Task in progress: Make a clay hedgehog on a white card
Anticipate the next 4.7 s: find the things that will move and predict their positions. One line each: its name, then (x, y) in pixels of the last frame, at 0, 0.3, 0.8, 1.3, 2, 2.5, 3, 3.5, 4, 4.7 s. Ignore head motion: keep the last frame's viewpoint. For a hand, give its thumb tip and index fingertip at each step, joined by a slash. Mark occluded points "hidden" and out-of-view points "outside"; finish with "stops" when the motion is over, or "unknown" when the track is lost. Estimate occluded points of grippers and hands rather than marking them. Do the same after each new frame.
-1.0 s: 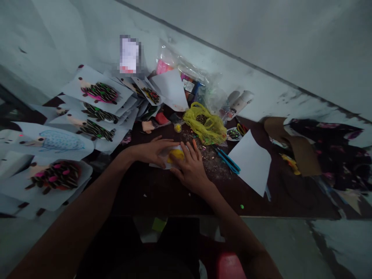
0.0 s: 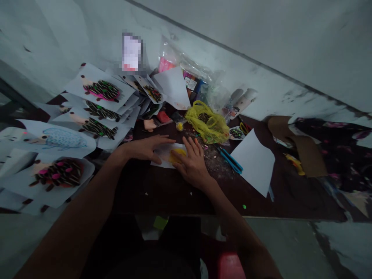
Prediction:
left hand: (163, 162)/(174, 141) (163, 161)/(174, 141) (161, 161)/(173, 141) (156, 156)/(170, 141) (156, 156)/(170, 141) (156, 154)/(170, 141) (164, 139)/(170, 133) (166, 141)/(166, 143) (164, 141)/(166, 141) (164, 136)/(170, 138)
right hand: (173, 163)/(171, 151) (173, 165)/(170, 152) (174, 165)/(171, 156) (177, 160)/(172, 152) (174, 161)/(171, 151) (187, 154)/(183, 145) (195, 151)/(191, 151) (187, 152)/(187, 154) (187, 142)/(186, 141) (191, 149)/(183, 148)

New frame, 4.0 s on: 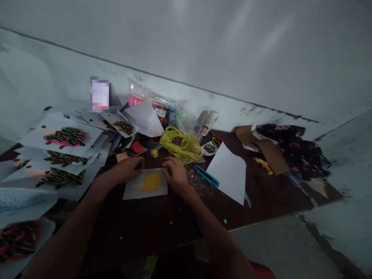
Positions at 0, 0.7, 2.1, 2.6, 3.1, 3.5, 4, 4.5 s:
white card with yellow clay hedgehog: (146, 183) (144, 179) (142, 177) stops
left hand: (139, 170)/(142, 170) (139, 165)/(146, 165) stops
right hand: (162, 167)/(161, 167) (167, 173)/(160, 174) (155, 181)/(151, 171) (151, 180)/(150, 172) (149, 184)/(145, 174) (146, 193)/(143, 181) (156, 189)/(152, 179) (159, 185)/(156, 177)

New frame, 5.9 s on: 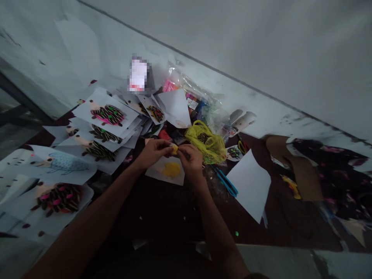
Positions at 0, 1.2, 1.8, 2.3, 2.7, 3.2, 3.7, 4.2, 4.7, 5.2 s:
left hand: (176, 148)/(174, 149) (178, 153)/(173, 148) (174, 149)/(176, 148) (172, 147)/(174, 145) (171, 148)/(176, 144) (168, 149)/(175, 149) (170, 159)/(179, 160) (172, 174)/(180, 161) stops
right hand: (178, 149)/(174, 150) (176, 153)/(176, 156) (189, 159)/(186, 161) (181, 169)/(180, 168) (178, 169)/(177, 171) (184, 174)/(177, 170) (185, 177)/(176, 170) (185, 176)/(177, 167) (182, 180)/(175, 171) (185, 178)/(178, 167)

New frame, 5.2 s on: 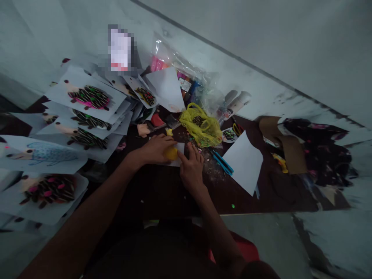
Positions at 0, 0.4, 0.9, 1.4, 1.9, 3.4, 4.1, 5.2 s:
small lump of yellow clay: (170, 133) (170, 133) (170, 133) (170, 133) (169, 132) hidden (181, 134) hidden
clear packet of dark brown clay: (173, 122) (173, 122) (173, 122) (173, 122) (173, 122) (174, 119) (176, 117) (163, 133)
left hand: (169, 161)/(177, 145) (168, 162)/(177, 144) (163, 160)/(176, 145) (159, 157)/(173, 144) (161, 133)/(167, 132) (158, 133)/(163, 128) (160, 128)/(166, 127) (169, 130)/(167, 127)
right hand: (183, 161)/(175, 152) (186, 162)/(179, 151) (183, 167)/(175, 155) (176, 169)/(168, 159) (190, 147)/(185, 146) (175, 127)/(177, 126) (183, 116)/(179, 119) (174, 134)/(177, 136)

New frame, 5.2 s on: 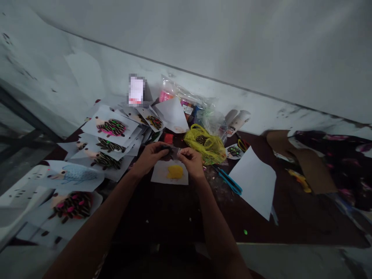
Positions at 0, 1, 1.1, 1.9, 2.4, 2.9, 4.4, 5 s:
clear packet of dark brown clay: (167, 153) (163, 159) (163, 160) (160, 158) (155, 153) (153, 158) (148, 177) (147, 179)
left hand: (172, 150)/(171, 148) (170, 157)/(168, 155) (169, 156)/(168, 155) (170, 157)/(166, 156) (162, 151)/(160, 147) (161, 149)/(161, 146) (160, 165)/(161, 163) (160, 169)/(161, 165)
right hand: (177, 154)/(180, 155) (170, 159)/(167, 159) (170, 159)/(167, 159) (170, 159)/(168, 162) (176, 151)/(174, 154) (172, 153)/(170, 155) (170, 166)/(172, 170) (172, 168)/(168, 167)

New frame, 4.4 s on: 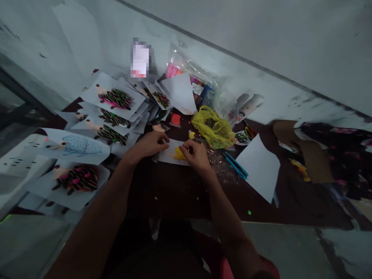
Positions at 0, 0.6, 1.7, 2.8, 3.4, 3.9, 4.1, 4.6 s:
clear packet of dark brown clay: (156, 156) (155, 158) (154, 162) stops
left hand: (168, 146)/(169, 144) (169, 149)/(169, 146) (163, 156)/(170, 144) stops
right hand: (179, 146)/(181, 151) (181, 149)/(177, 148) (176, 152)/(174, 152) (180, 154)/(173, 154) stops

